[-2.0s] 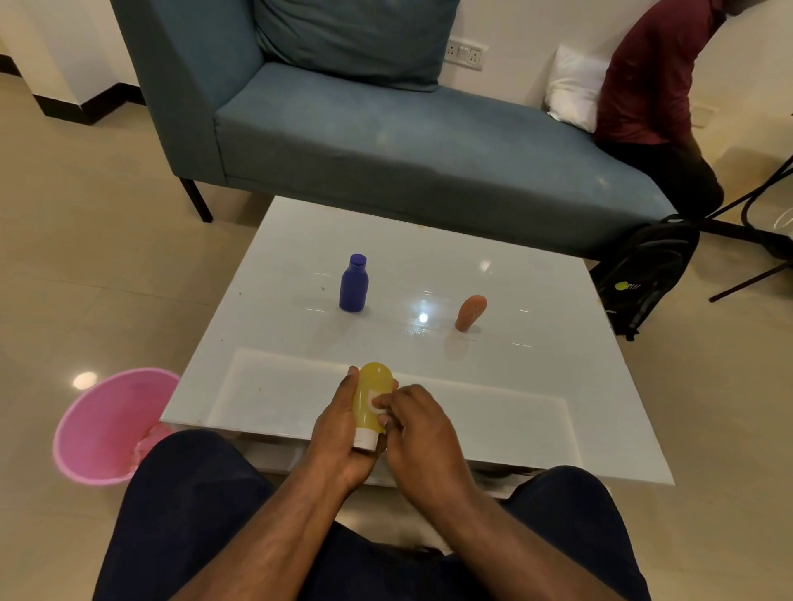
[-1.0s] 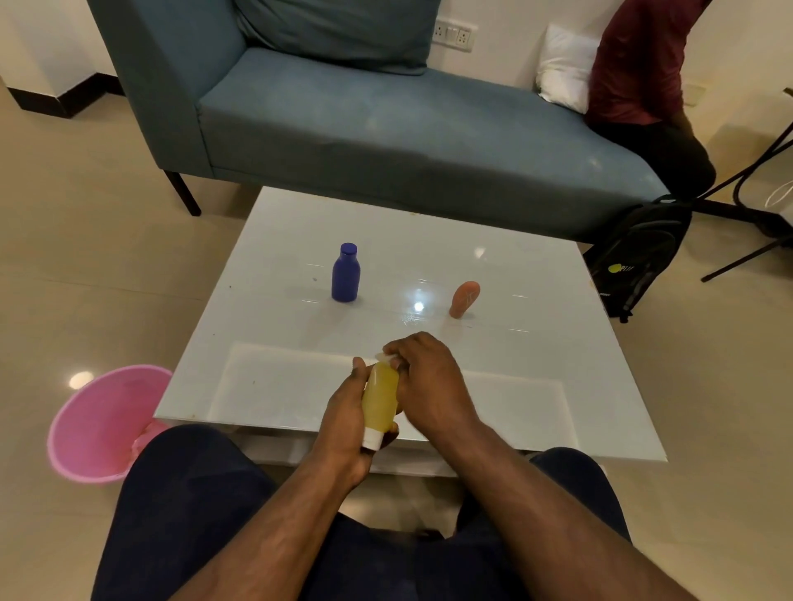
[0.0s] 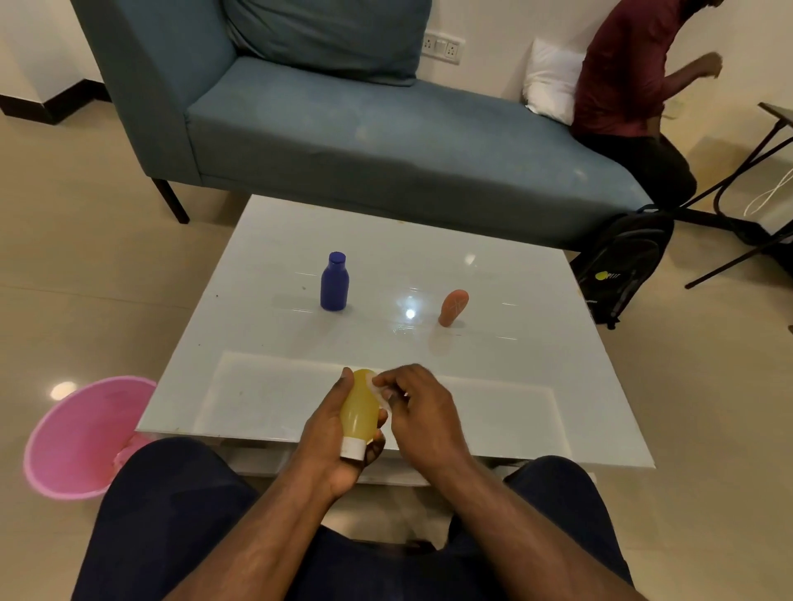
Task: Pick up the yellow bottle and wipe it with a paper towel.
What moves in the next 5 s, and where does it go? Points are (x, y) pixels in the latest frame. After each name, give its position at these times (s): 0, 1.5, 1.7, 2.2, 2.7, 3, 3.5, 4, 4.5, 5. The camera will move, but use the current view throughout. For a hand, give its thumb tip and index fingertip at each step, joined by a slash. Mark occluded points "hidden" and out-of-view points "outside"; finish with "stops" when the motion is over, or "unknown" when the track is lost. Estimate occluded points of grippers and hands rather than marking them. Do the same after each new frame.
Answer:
yellow bottle with white cap: (359, 413) (348, 408) (341, 406) (353, 414) (360, 420) (367, 425) (368, 421) (383, 405) (387, 407) (382, 402)
small white paper towel: (377, 390) (358, 397) (345, 428) (357, 399) (355, 403) (367, 391) (366, 383) (385, 374) (392, 363) (397, 364)
left hand: (356, 373)/(375, 390) (337, 374)/(358, 370) (337, 370)/(349, 359) (347, 374)/(364, 365) (354, 376)/(364, 370) (371, 381)/(376, 378) (370, 380)/(378, 379) (379, 380)/(389, 368) (398, 398)/(399, 380) (382, 387)/(392, 386)
right hand: (390, 388)/(376, 383) (368, 406)/(356, 395) (363, 424)/(349, 410) (371, 397)/(359, 386) (368, 414)/(354, 402) (376, 385)/(371, 377) (380, 381)/(372, 372) (394, 375)/(387, 366) (404, 361)/(394, 353) (411, 359)/(398, 349)

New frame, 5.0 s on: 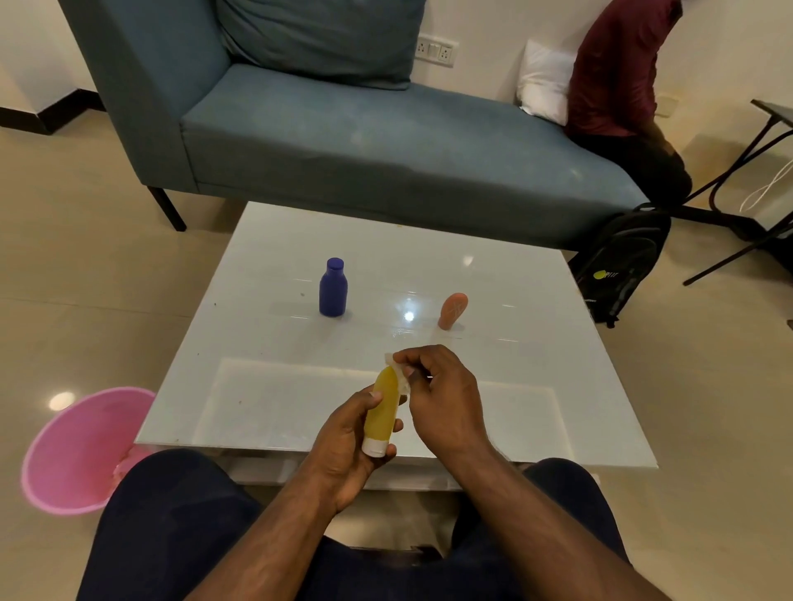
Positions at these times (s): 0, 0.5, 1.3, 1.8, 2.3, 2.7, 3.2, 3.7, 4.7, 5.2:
yellow bottle with white cap: (383, 410) (367, 404) (360, 410) (368, 407) (366, 403) (356, 393) (365, 397) (363, 399) (347, 417) (344, 416)
small white paper towel: (398, 372) (385, 420) (371, 420) (392, 396) (392, 392) (379, 402) (399, 388) (393, 409) (373, 443) (363, 439)
left hand: (383, 395)/(393, 393) (359, 386)/(387, 389) (353, 405)/(350, 397) (361, 402)/(366, 390) (358, 400)/(354, 381) (365, 392)/(356, 374) (370, 397)/(358, 374) (370, 398)/(356, 378) (346, 396)/(353, 386) (342, 384)/(352, 389)
right hand: (411, 366)/(398, 357) (398, 404)/(383, 397) (378, 431)/(367, 415) (404, 395)/(397, 382) (398, 397)/(391, 385) (387, 415)/(377, 398) (403, 394)/(397, 376) (400, 403)/(388, 397) (380, 427)/(369, 422) (372, 430)/(360, 422)

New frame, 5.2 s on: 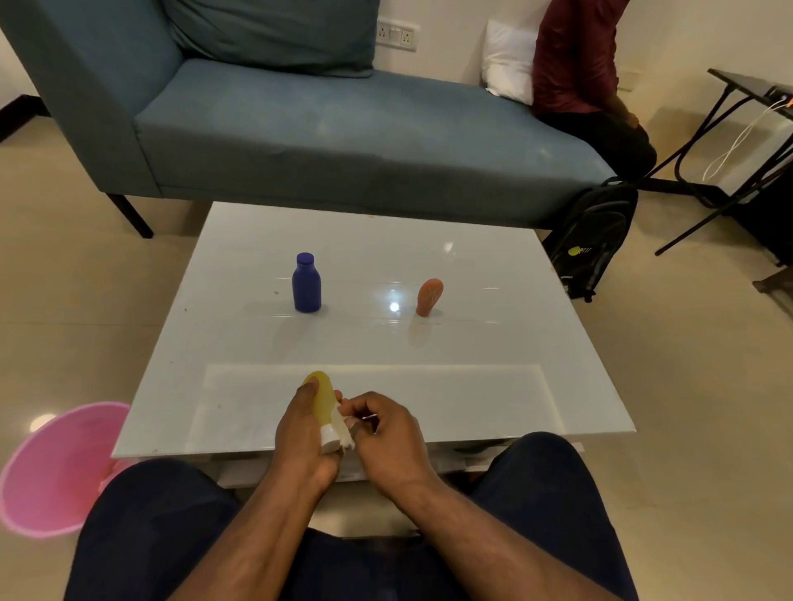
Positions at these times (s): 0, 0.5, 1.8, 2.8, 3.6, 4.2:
yellow bottle with white cap: (323, 409) (323, 411) (340, 407) (333, 396) (342, 405) (361, 404)
small white paper towel: (342, 429) (343, 434) (354, 433) (335, 423) (354, 421) (378, 380)
left hand: (319, 377)/(330, 381) (323, 367)/(330, 376) (323, 371)/(341, 387) (320, 387)/(343, 395) (330, 390)/(348, 396) (349, 387)/(358, 390)
right hand: (351, 420)/(338, 413) (348, 428)/(339, 421) (359, 417)/(350, 411) (346, 420)/(336, 407) (360, 409)/(349, 401) (389, 374)/(380, 367)

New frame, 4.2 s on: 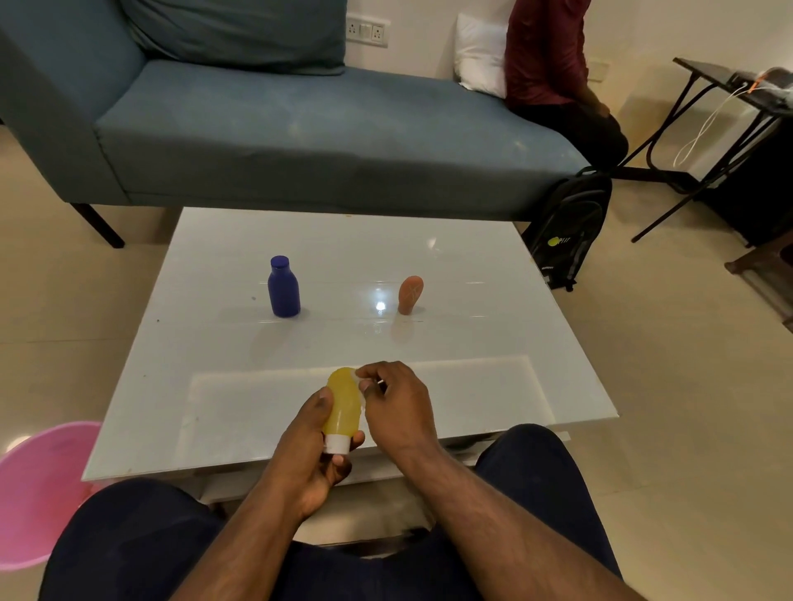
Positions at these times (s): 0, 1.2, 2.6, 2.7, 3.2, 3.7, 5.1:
yellow bottle with white cap: (342, 409) (350, 411) (351, 419) (353, 413) (354, 414) (348, 388) (344, 290)
small white paper towel: (358, 383) (354, 377) (353, 382) (363, 377) (371, 389) (400, 359) (402, 352)
left hand: (329, 393)/(339, 394) (343, 396)/(347, 387) (342, 399)/(351, 394) (342, 398)/(351, 392) (359, 407)/(363, 405) (348, 377)/(349, 379) (344, 294)/(342, 282)
right hand: (368, 377)/(359, 370) (367, 370)/(358, 363) (361, 380)/(353, 369) (367, 376)/(360, 366) (379, 385)/(370, 374) (405, 352)/(402, 344) (407, 347)/(405, 340)

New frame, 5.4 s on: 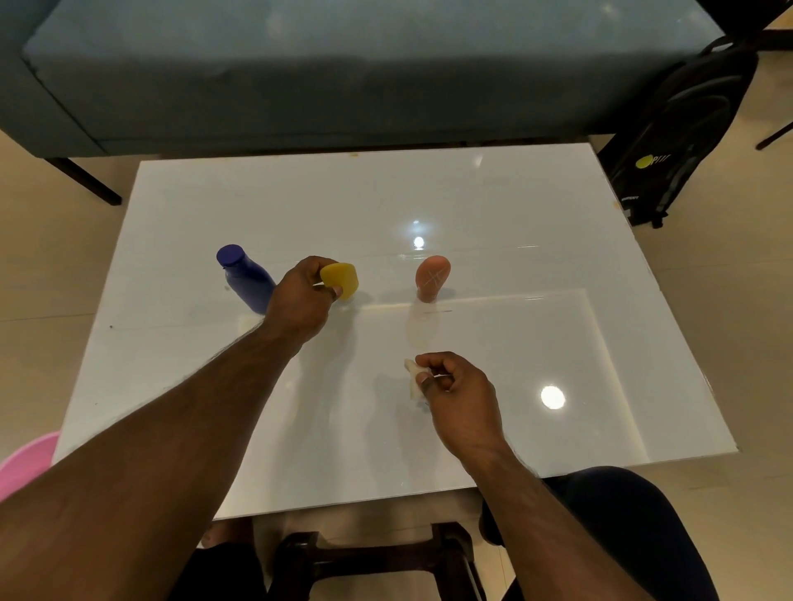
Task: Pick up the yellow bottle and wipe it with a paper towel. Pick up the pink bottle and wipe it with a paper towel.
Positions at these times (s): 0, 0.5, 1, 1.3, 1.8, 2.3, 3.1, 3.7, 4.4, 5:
pink bottle: (431, 278) (431, 278) (431, 278) (431, 278) (431, 278) (433, 278) (360, 419) (330, 509) (331, 528) (333, 520)
small white paper towel: (415, 377) (417, 376) (416, 377) (416, 376) (419, 378) (424, 376) (410, 398) (342, 487) (322, 529) (331, 529)
left hand: (339, 288)/(337, 269) (343, 286)/(342, 268) (340, 288)/(340, 263) (322, 307)/(320, 283) (411, 304)/(400, 270) (434, 278)/(428, 263) (339, 401)/(354, 403) (294, 480)/(346, 472) (289, 494)/(356, 483) (284, 494)/(349, 481)
right hand: (423, 371)/(418, 358) (425, 370)/(418, 359) (423, 371)/(418, 359) (423, 371)/(418, 360) (427, 370)/(424, 358) (427, 370)/(425, 358) (417, 391)/(413, 374) (356, 488)/(338, 469) (331, 533)/(317, 510) (343, 536)/(328, 511)

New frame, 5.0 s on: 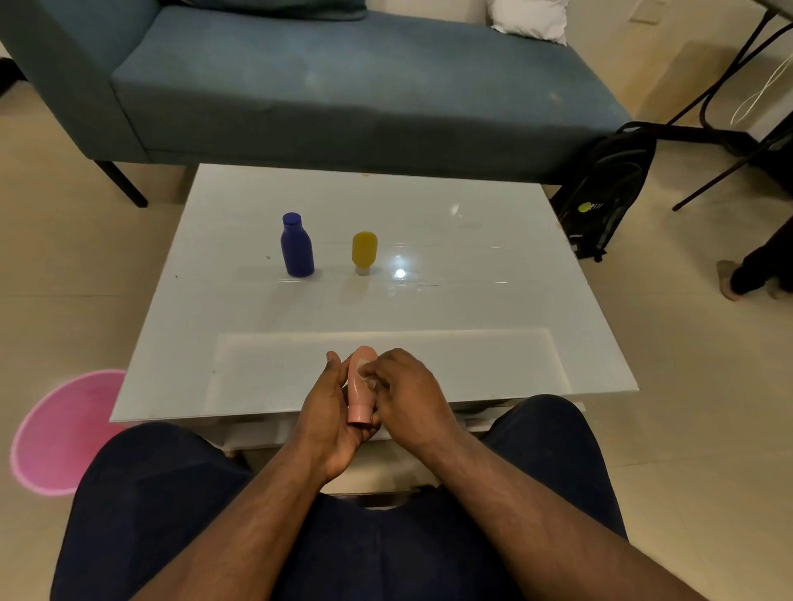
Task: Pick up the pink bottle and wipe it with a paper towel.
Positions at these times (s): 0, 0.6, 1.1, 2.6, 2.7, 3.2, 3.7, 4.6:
pink bottle: (361, 387) (360, 382) (367, 395) (348, 378) (348, 376) (354, 380) (366, 401) (368, 400)
small white paper towel: (365, 375) (374, 366) (372, 360) (342, 390) (344, 389) (364, 370) (367, 367) (374, 359)
left hand: (334, 356)/(373, 359) (349, 366)/(365, 363) (357, 367)/(379, 369) (335, 365)/(353, 361) (335, 364)/(354, 361) (336, 364)/(355, 362) (360, 379)/(380, 365) (360, 375)/(381, 364)
right hand: (374, 378)/(363, 366) (386, 365)/(376, 358) (378, 363)/(369, 353) (363, 408)/(343, 398) (372, 397)/(353, 387) (383, 377)/(370, 367) (383, 366)/(374, 358) (385, 365)/(375, 355)

